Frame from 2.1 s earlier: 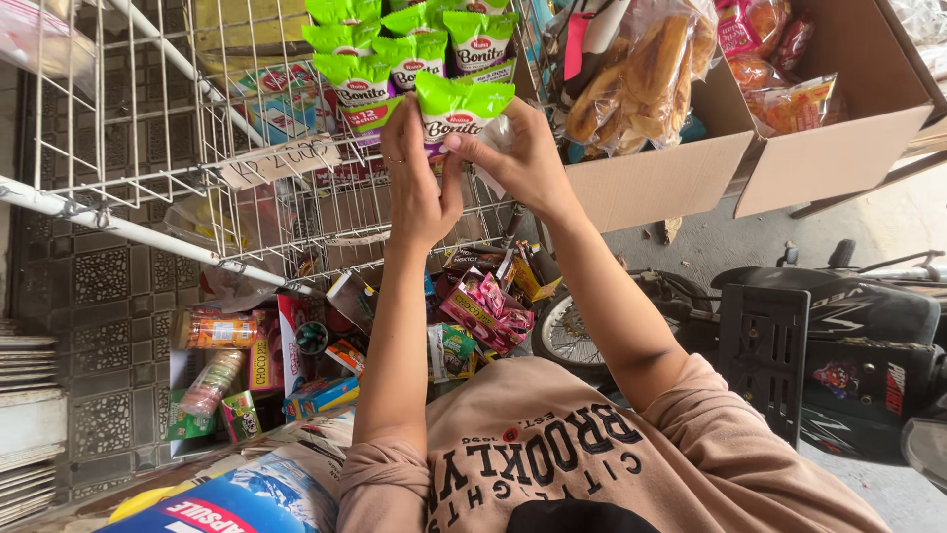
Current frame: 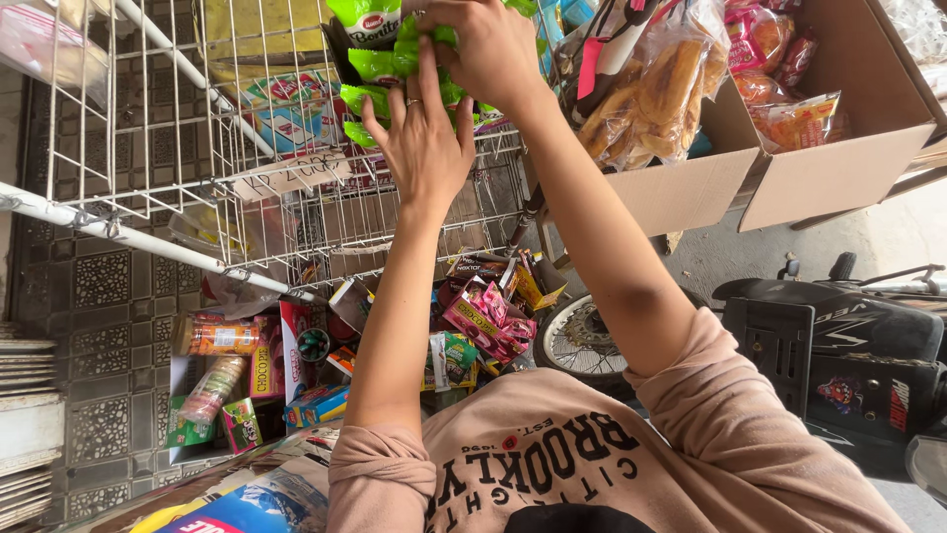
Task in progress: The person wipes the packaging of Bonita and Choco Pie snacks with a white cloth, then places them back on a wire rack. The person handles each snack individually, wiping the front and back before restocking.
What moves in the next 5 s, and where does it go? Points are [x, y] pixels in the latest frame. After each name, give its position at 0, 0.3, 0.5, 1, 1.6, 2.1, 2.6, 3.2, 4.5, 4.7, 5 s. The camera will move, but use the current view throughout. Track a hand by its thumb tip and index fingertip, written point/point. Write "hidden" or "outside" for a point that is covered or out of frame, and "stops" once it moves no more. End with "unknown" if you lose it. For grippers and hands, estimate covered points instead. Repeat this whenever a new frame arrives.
white cloth: hidden [514, 6] [514, 17] [514, 42] [514, 69] [533, 58] [569, 94] [477, 208] [508, 208] [433, 276] [455, 284]
green and purple Bonita packet: [429, 33] [419, 33] [421, 19] [430, 15] [440, 6] hidden hidden hidden hidden hidden hidden
green and purple Bonita packet: [507, 104] [507, 104] [507, 104] [513, 98] [515, 84] [551, 64] [605, 202] [461, 314] [449, 371] [456, 371] [460, 369]
left hand: [467, 96]/[419, 48] [457, 109]/[415, 41] [460, 106]/[419, 32] [455, 70]/[428, 36] [450, 34]/[438, 6] [431, 3]/outside [466, 83]/[484, 69] [412, 249]/[472, 229] [482, 335]/[479, 259] [487, 328]/[477, 269] [490, 338]/[485, 286]
right hand: [434, 45]/[428, 25] [490, 24]/outside [510, 101]/[507, 67] [507, 103]/[515, 76] [507, 69]/[511, 59] [522, 43]/[527, 36] [535, 97]/[547, 87] [479, 242]/[443, 196] [523, 231]/[513, 197] [480, 312]/[440, 299] [496, 317]/[457, 302]

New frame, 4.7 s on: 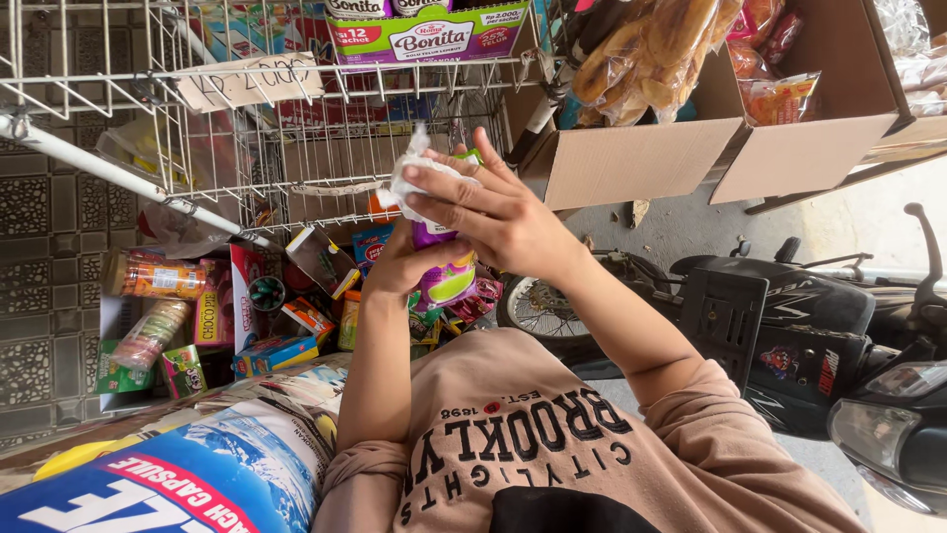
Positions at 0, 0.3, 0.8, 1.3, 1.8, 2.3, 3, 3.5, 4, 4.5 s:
white cloth: [416, 178] [439, 190] [493, 133] [495, 144] [470, 212] [460, 223] [438, 138] [448, 231] [533, 141] [458, 146]
green and purple Bonita packet: [445, 249] [450, 249] [443, 236] [452, 239] [424, 199] [413, 195] [444, 223] [397, 168] [466, 175] [466, 194]
left hand: [466, 250]/[460, 188] [469, 261]/[467, 207] [460, 270]/[456, 181] [463, 278]/[466, 188] [413, 198]/[395, 154] [371, 196]/[351, 152] [406, 197]/[443, 162] [361, 160]/[369, 125] [470, 184]/[416, 152] [480, 194]/[446, 158]
right hand: [463, 225]/[423, 203] [479, 233]/[440, 208] [532, 194]/[493, 162] [529, 183]/[492, 154] [469, 259]/[455, 210] [435, 291]/[446, 242] [468, 204]/[431, 157] [484, 270]/[451, 247] [564, 136]/[537, 125] [480, 170]/[475, 157]

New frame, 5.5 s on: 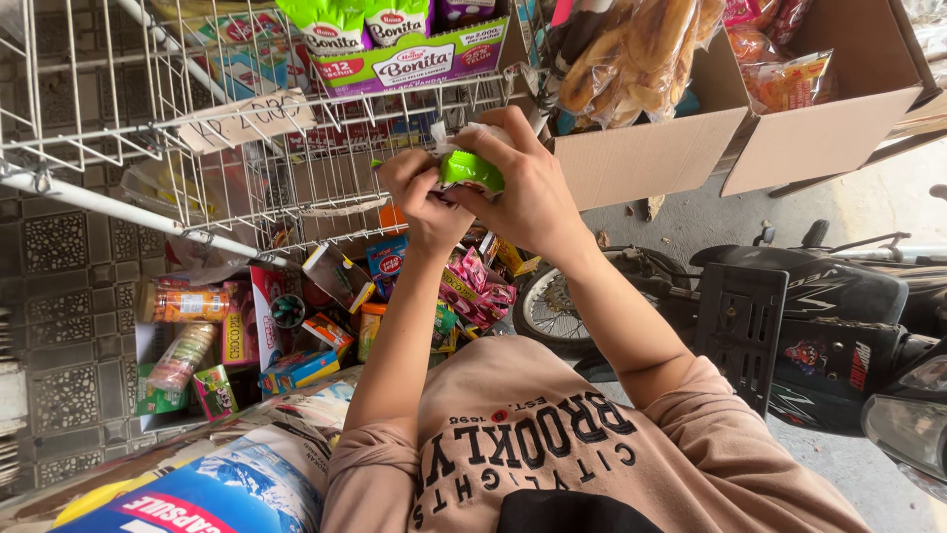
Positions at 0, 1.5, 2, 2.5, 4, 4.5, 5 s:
white cloth: [451, 136] hidden hidden outside [394, 286] [347, 155] [348, 187]
green and purple Bonita packet: [469, 173] outside [470, 12] [470, 12] [470, 12] hidden hidden
left hand: [478, 165]/[435, 172] [450, 45]/outside [447, 64]/outside [461, 48]/outside [339, 183]/[416, 176] [335, 180]/[387, 151] [339, 186]/[375, 157]
right hand: [452, 196]/[453, 135] [459, 22]/outside unknown

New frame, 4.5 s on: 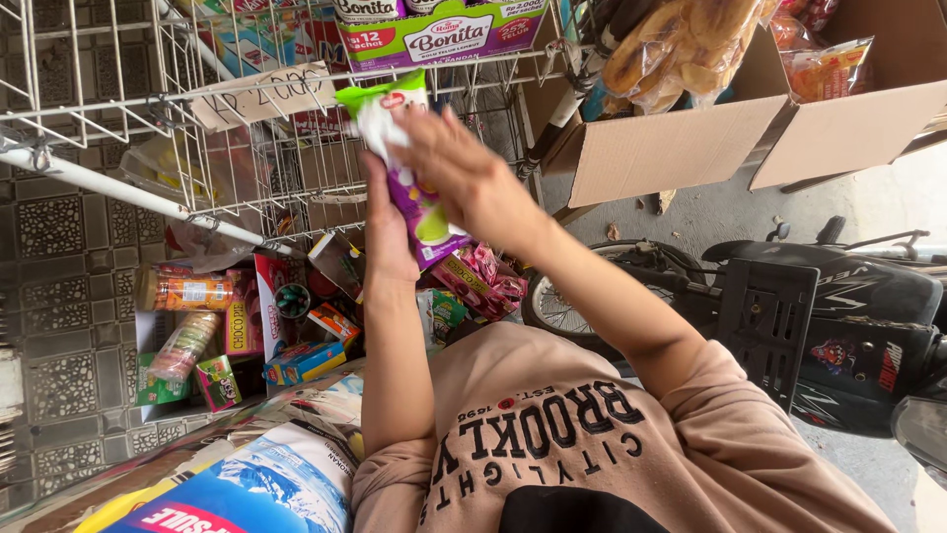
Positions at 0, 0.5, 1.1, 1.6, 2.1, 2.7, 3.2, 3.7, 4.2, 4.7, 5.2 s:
white cloth: [380, 130] [380, 164] [432, 229] [467, 168] [474, 191] [525, 147] [447, 168] [449, 169] [468, 134] [434, 174] [515, 129]
green and purple Bonita packet: [407, 170] [399, 162] [418, 180] [396, 172] [415, 177] [430, 187] [452, 183] [462, 199] [462, 200] [457, 178] [466, 210]
left hand: [364, 157]/[415, 130] [366, 164]/[401, 137] [366, 166]/[426, 149] [345, 168]/[394, 133] [347, 170]/[367, 152] [381, 189]/[389, 169] [416, 192]/[423, 176] [419, 193]/[422, 171] [419, 190]/[431, 165] [410, 194]/[424, 173] [414, 197]/[431, 177]
right hand: [433, 173]/[392, 139] [440, 205]/[394, 176] [459, 242]/[442, 236] [496, 188]/[476, 165] [482, 229]/[477, 198] [548, 161]/[538, 141] [467, 194]/[451, 176] [493, 195]/[473, 179] [497, 172]/[484, 142] [468, 219]/[437, 187] [531, 148]/[515, 121]

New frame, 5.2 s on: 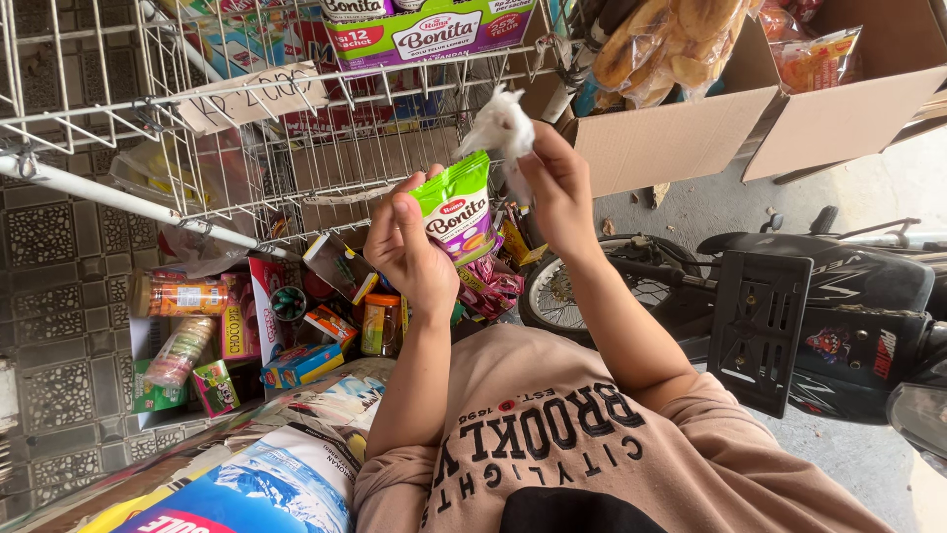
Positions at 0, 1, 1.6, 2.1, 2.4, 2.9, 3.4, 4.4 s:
white cloth: [503, 130] [469, 192] [453, 234] [420, 151] [408, 260] [498, 218] [491, 219] hidden
green and purple Bonita packet: [456, 212] [422, 199] [422, 189] [435, 209] [416, 184] [422, 229] [449, 239] [493, 197]
left hand: [403, 200]/[420, 180] [347, 198]/[292, 165] [367, 185]/[406, 119] [388, 179]/[434, 138] [362, 173]/[408, 128] [392, 263]/[428, 171] [438, 265]/[459, 197] [488, 197]/[473, 144]
right hand: [520, 149]/[503, 122] [462, 255]/[461, 233] [455, 290]/[447, 228] [440, 208]/[417, 153] [438, 295]/[420, 263] [526, 226]/[505, 221] [530, 220]/[514, 194] [471, 217]/[487, 163]

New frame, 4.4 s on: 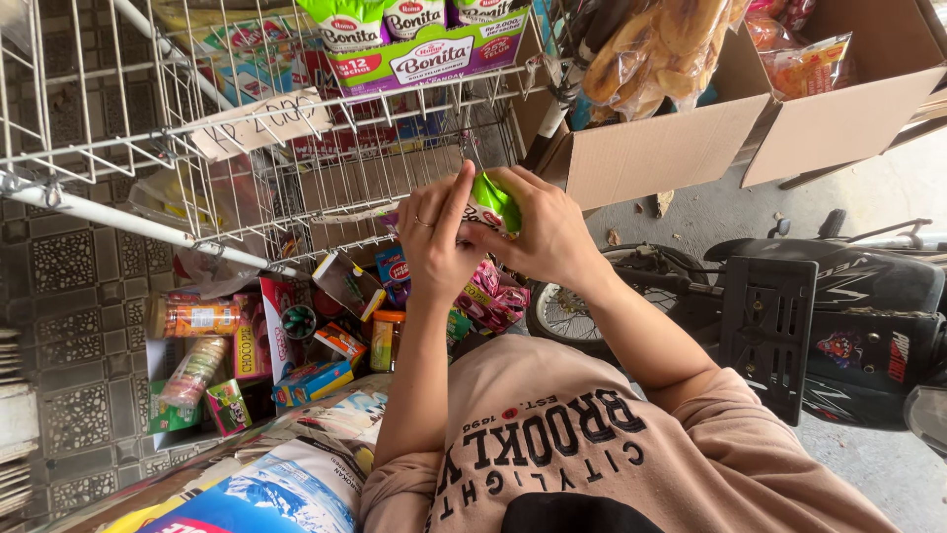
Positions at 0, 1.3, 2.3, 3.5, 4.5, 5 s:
white cloth: hidden outside outside [555, 138] [555, 73] [468, 207]
green and purple Bonita packet: [488, 210] outside hidden hidden hidden hidden
green and purple Bonita packet: hidden hidden hidden [473, 207] [504, 222] [475, 231]
left hand: [484, 210]/[466, 160] [499, 192]/[459, 136] [490, 188]/[456, 137] [495, 234]/[478, 185] [517, 246]/[508, 200] [500, 242]/[488, 195]
right hand: [467, 231]/[481, 178] outside outside [548, 152]/[539, 124] [561, 74]/[548, 68] [503, 238]/[490, 218]

